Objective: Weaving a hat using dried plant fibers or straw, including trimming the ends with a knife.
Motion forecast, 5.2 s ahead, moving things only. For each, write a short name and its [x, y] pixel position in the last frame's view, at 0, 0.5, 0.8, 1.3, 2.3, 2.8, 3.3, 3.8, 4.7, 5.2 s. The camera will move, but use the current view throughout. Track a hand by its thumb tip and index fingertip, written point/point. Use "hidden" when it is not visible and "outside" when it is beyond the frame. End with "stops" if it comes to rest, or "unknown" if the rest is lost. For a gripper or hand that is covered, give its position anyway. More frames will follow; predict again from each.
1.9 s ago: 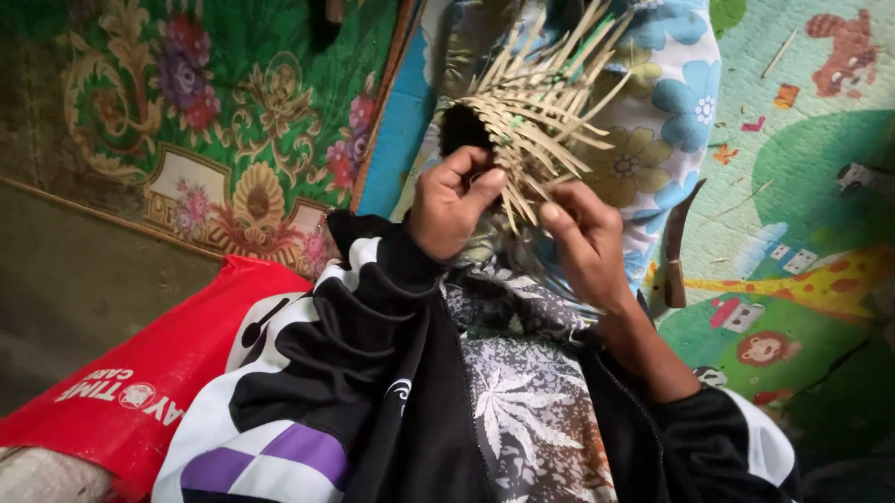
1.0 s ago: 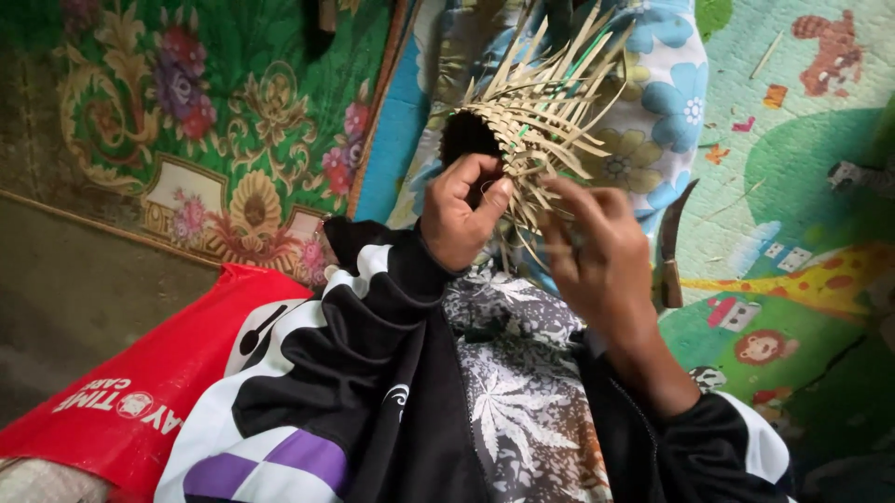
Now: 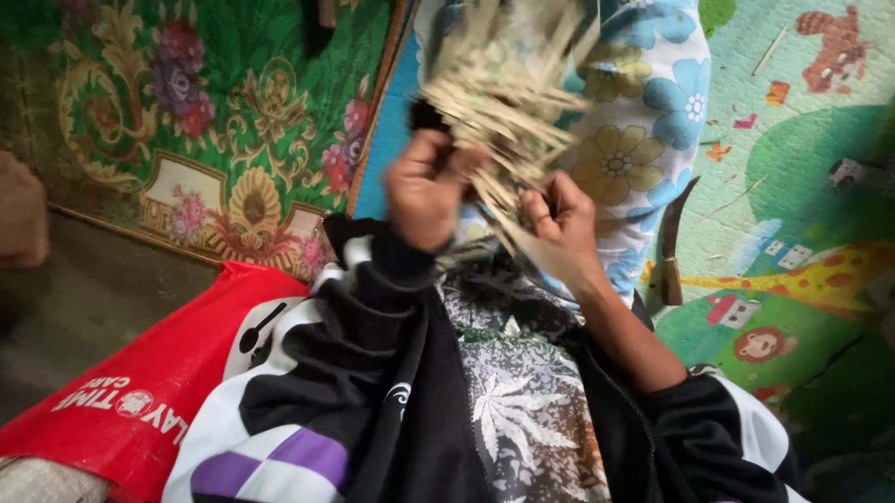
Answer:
partly woven straw hat: [492, 112] [518, 125] [540, 143] [522, 135] [522, 129] [527, 134] [531, 139] [533, 141] [539, 159] [543, 163]
curved knife with wooden handle: [670, 246] [670, 246] [670, 246] [670, 246] [670, 246] [670, 246] [670, 246] [670, 246] [669, 221] [727, 199]
left hand: [486, 144]/[471, 153] [487, 164]/[490, 148] [499, 183]/[507, 171] [492, 152]/[474, 104] [510, 148]/[500, 162] [506, 162]/[510, 178] [523, 164]/[513, 188] [514, 156]/[513, 191] [507, 174]/[498, 144] [533, 124]/[535, 112]
right hand: [523, 194]/[528, 206] [675, 172]/[683, 176] [653, 182]/[662, 206] [520, 174]/[538, 139] [545, 183]/[535, 170] [552, 205]/[537, 192] [558, 210]/[541, 204] [547, 193]/[545, 192] [662, 209]/[685, 215] [721, 178]/[724, 176]

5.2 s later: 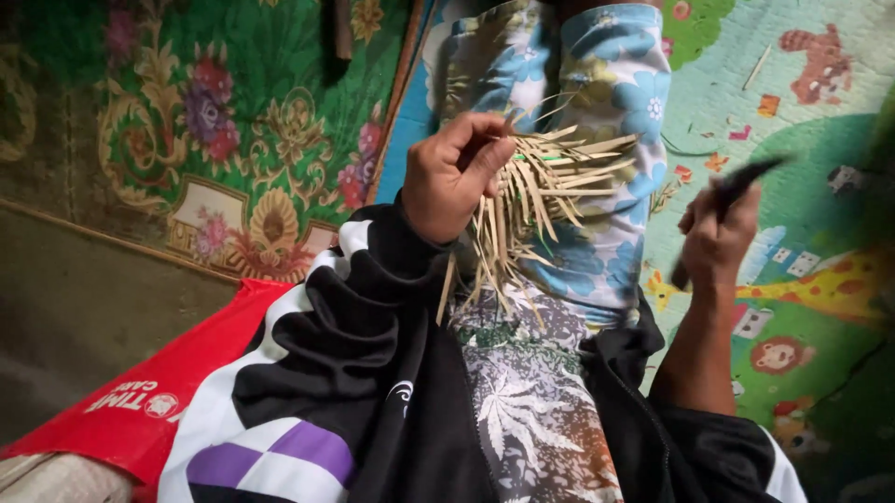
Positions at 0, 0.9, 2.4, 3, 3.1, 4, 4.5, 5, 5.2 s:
partly woven straw hat: [524, 175] [521, 203] [549, 137] [537, 141] [537, 142] [530, 164] stops
curved knife with wooden handle: [719, 207] [570, 143] hidden hidden hidden [657, 246] stops
left hand: [512, 141]/[514, 130] [520, 153]/[527, 161] [524, 189]/[499, 171] [489, 141]/[471, 125] [489, 135]/[470, 121] [507, 193]/[488, 175] [506, 204]/[510, 203] [510, 210]/[510, 209] [502, 205]/[499, 202]
right hand: [712, 188]/[715, 185] [524, 136]/[555, 158] [571, 181]/[568, 193] [683, 132]/[642, 136] [701, 133]/[663, 135] [529, 209]/[544, 206] [536, 215]/[546, 209] [538, 215]/[537, 205] [535, 215]/[531, 204]

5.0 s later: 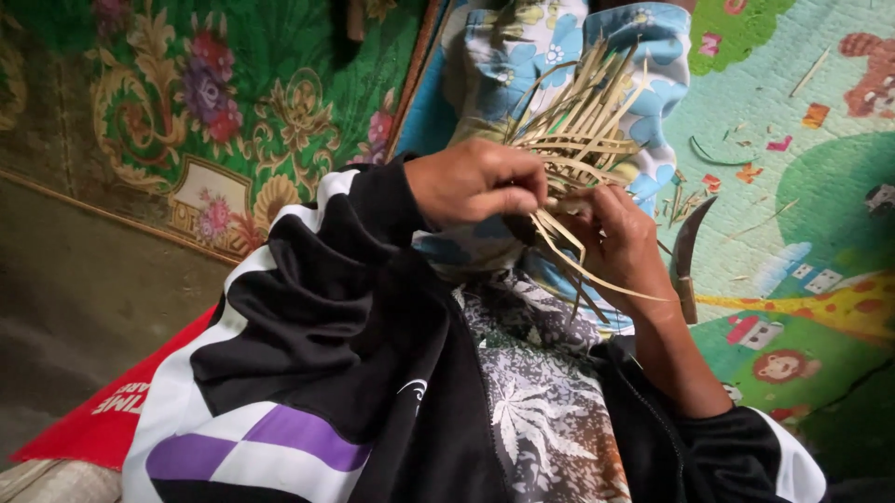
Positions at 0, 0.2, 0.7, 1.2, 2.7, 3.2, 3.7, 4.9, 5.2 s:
partly woven straw hat: [562, 168] [559, 162] [554, 165] [550, 166] [551, 170] [549, 171] [542, 177] [542, 167] [543, 156]
left hand: [537, 206]/[536, 204] [529, 199]/[525, 196] [514, 185]/[499, 183] [513, 184]/[495, 188] [513, 181]/[498, 194] [512, 186]/[497, 194] [514, 197]/[496, 199] [514, 180]/[514, 181] [525, 128]/[521, 116]
right hand: [561, 212]/[562, 202] [559, 213]/[557, 201] [564, 223]/[542, 206] [571, 225]/[554, 215] [572, 225]/[596, 163] [574, 232]/[584, 169] [588, 209]/[591, 158] [822, 368]/[721, 375] outside

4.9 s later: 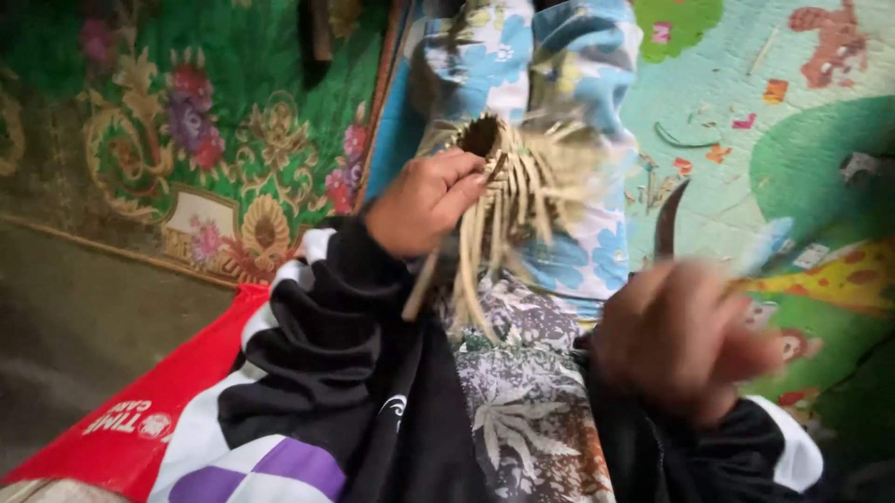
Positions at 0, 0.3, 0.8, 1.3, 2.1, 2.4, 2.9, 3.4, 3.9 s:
left hand: [479, 184]/[482, 184] [490, 130]/[485, 118] [497, 199]/[493, 163] [505, 187]/[517, 155] [502, 178]/[520, 164] [503, 177]/[523, 162] [494, 170]/[510, 157] [502, 182]/[508, 177] [515, 197]/[521, 191]
right hand: [768, 356]/[682, 366] outside/[664, 502] [549, 166]/[559, 166] [525, 152]/[543, 156] [513, 173]/[523, 179] [517, 170]/[532, 176] [506, 227]/[518, 206] [530, 203]/[524, 184] [543, 188]/[542, 198]

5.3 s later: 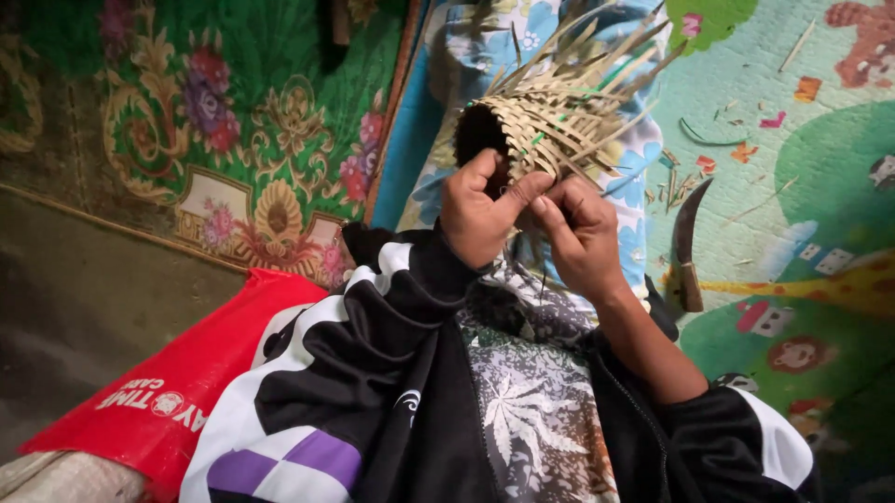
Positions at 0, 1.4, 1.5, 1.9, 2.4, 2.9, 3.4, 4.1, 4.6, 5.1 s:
partly woven straw hat: [534, 133] [538, 130] [537, 123] [538, 114] [548, 119] [550, 121] [548, 123] [550, 130] [554, 142] [556, 143]
left hand: [543, 180]/[523, 182] [539, 176]/[517, 171] [528, 159]/[508, 173] [513, 126]/[513, 175] [551, 142]/[533, 180] [530, 132]/[513, 178] [552, 144]/[531, 172] [543, 145]/[533, 167] [557, 159]/[538, 187] [539, 155]/[538, 192]
right hand: [537, 199]/[539, 219] [603, 197]/[582, 206] [643, 201]/[602, 170] [566, 207]/[550, 178] [586, 201]/[557, 183] [565, 189]/[555, 181] [580, 200]/[558, 195] [570, 195]/[558, 191] [580, 188]/[578, 195] [578, 202]/[577, 192]

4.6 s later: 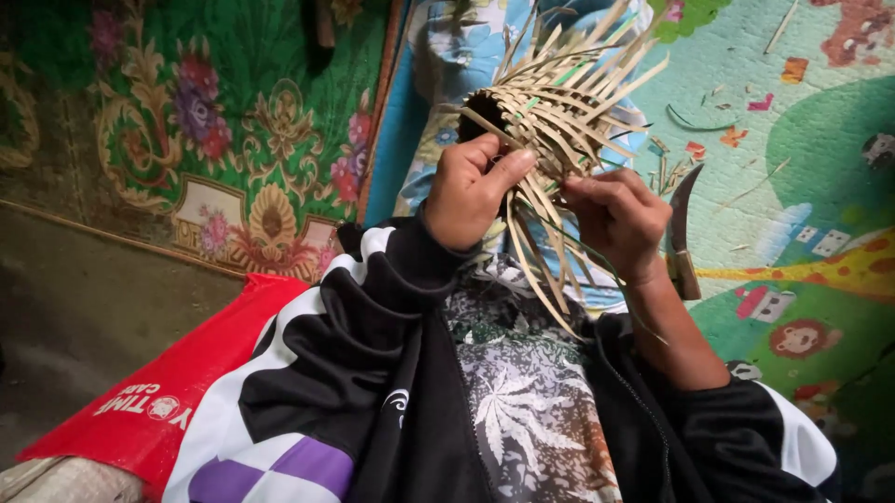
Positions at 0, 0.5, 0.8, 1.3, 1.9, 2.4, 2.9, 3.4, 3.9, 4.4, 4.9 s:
partly woven straw hat: [543, 133] [544, 134] [548, 133] [536, 121] [523, 133] [535, 134] [529, 141] [527, 137] [528, 139] [552, 129] [537, 143]
left hand: [544, 151]/[527, 179] [527, 147]/[528, 185] [529, 151]/[526, 186] [514, 141]/[508, 100] [501, 119]/[506, 137] [524, 138]/[528, 148] [551, 162]/[545, 180] [544, 155]/[542, 172] [546, 153]/[538, 175] [502, 115]/[525, 125] [532, 170]/[511, 146]
right hand: [572, 180]/[570, 187] [570, 193]/[568, 184] [569, 195]/[565, 191] [560, 194]/[567, 176] [669, 220]/[686, 218] [626, 200]/[643, 194] [547, 131]/[547, 121] [558, 116]/[569, 121] [598, 92]/[573, 123] [587, 211]/[620, 208] [576, 186]/[563, 197]

